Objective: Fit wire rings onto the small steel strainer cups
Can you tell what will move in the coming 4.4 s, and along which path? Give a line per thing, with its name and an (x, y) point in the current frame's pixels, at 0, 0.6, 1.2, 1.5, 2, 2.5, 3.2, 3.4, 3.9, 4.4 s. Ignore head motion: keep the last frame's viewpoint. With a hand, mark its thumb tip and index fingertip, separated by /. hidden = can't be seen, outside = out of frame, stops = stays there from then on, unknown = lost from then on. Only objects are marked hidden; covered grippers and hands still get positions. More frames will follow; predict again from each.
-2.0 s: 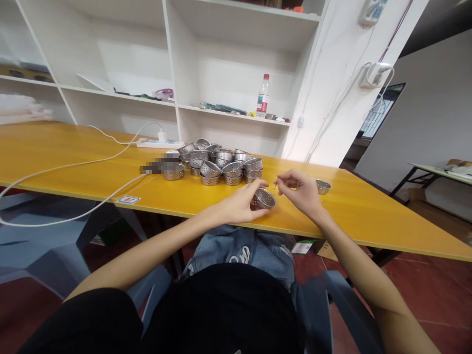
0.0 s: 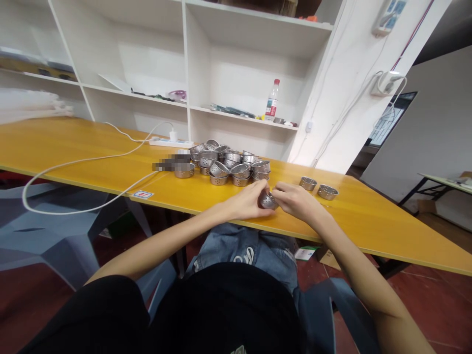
small steel strainer cup: (267, 200) (267, 200) (272, 202) (272, 202) (260, 197) (240, 186) (234, 188) stops
small steel strainer cup: (308, 184) (308, 184) (308, 184) (308, 184) (308, 184) (308, 184) (308, 184) (310, 187) (300, 193) (290, 190)
thin wire ring: (268, 197) (269, 197) (273, 200) (274, 200) (260, 194) (240, 183) (234, 185) stops
thin wire ring: hidden hidden hidden hidden hidden hidden hidden (316, 173) (303, 175) (290, 181)
left hand: (276, 214)/(264, 197) (275, 214)/(264, 197) (275, 218)/(268, 198) (276, 219)/(278, 185) (266, 209)/(264, 190) (237, 193)/(238, 181) (296, 181)/(298, 178) (301, 190)/(307, 181) (302, 199)/(295, 190) (298, 203)/(287, 181)
right hand: (275, 195)/(277, 203) (274, 196)/(276, 203) (278, 193)/(273, 195) (275, 195)/(268, 198) (272, 198)/(266, 203) (295, 194)/(291, 191) (304, 186)/(309, 185) (317, 178)/(319, 175) (303, 171)/(306, 169) (294, 175)/(296, 175)

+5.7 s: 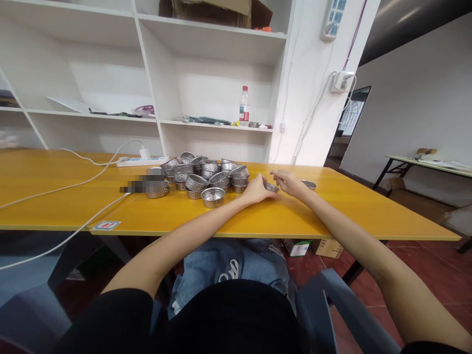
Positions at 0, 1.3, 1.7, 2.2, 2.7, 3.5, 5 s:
small steel strainer cup: (271, 189) (269, 185) (269, 185) (271, 188) (267, 185) hidden (254, 181)
small steel strainer cup: (309, 186) (309, 186) (309, 186) (309, 186) (309, 186) (307, 188) (285, 194)
thin wire ring: (271, 185) (268, 183) (270, 182) (272, 186) (268, 182) hidden (254, 178)
thin wire ring: (304, 197) (304, 197) (304, 197) (304, 197) (304, 197) (304, 197) (282, 186)
left hand: (278, 198)/(266, 183) (276, 196)/(265, 181) (277, 197)/(266, 181) (280, 201)/(270, 180) (268, 190)/(267, 182) (270, 192)/(276, 184) (291, 202)/(275, 170)
right hand: (277, 178)/(268, 176) (274, 186)/(262, 180) (274, 183)/(262, 180) (266, 185)/(270, 191) (290, 176)/(296, 180) (297, 184)/(299, 185) (279, 179)/(280, 180)

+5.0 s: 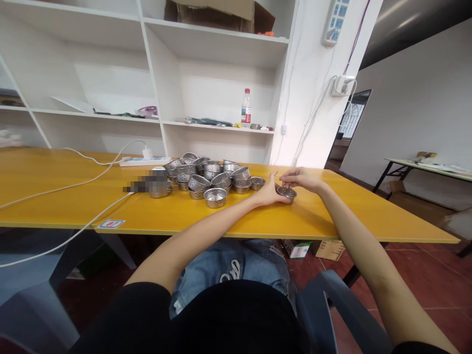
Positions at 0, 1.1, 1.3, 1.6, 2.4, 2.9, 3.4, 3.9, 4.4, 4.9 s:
small steel strainer cup: (286, 195) (279, 190) (280, 190) (279, 190) (279, 190) (280, 190) (281, 191) (279, 188) stops
left hand: (292, 203)/(277, 171) (285, 199)/(276, 174) (286, 199)/(276, 174) (285, 199)/(276, 175) (285, 200)/(277, 175) (285, 200)/(277, 175) (286, 200)/(278, 177) (285, 198)/(276, 179) (286, 198)/(276, 183) (283, 198)/(274, 184)

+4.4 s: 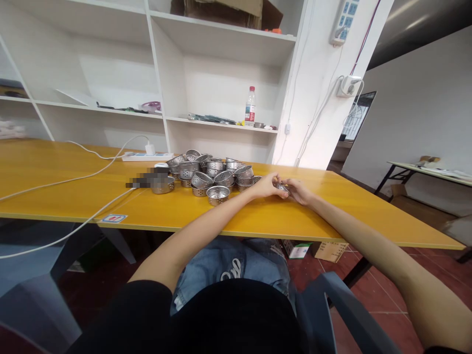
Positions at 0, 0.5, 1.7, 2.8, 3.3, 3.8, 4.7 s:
small steel strainer cup: (282, 187) (283, 188) (282, 187) (282, 189) (282, 189) (278, 188) (279, 170)
thin wire ring: (283, 185) (283, 186) (283, 185) (283, 187) (283, 187) (278, 185) (279, 167)
left hand: (290, 198)/(280, 183) (287, 198)/(278, 184) (286, 197)/(277, 184) (286, 201)/(277, 183) (287, 201)/(281, 182) (286, 198)/(280, 181) (303, 209)/(303, 205)
right hand: (283, 184)/(283, 186) (284, 184)/(284, 186) (282, 184)/(283, 187) (280, 182)/(282, 186) (277, 185)/(278, 185) (276, 181)/(275, 192) (275, 173)/(278, 169)

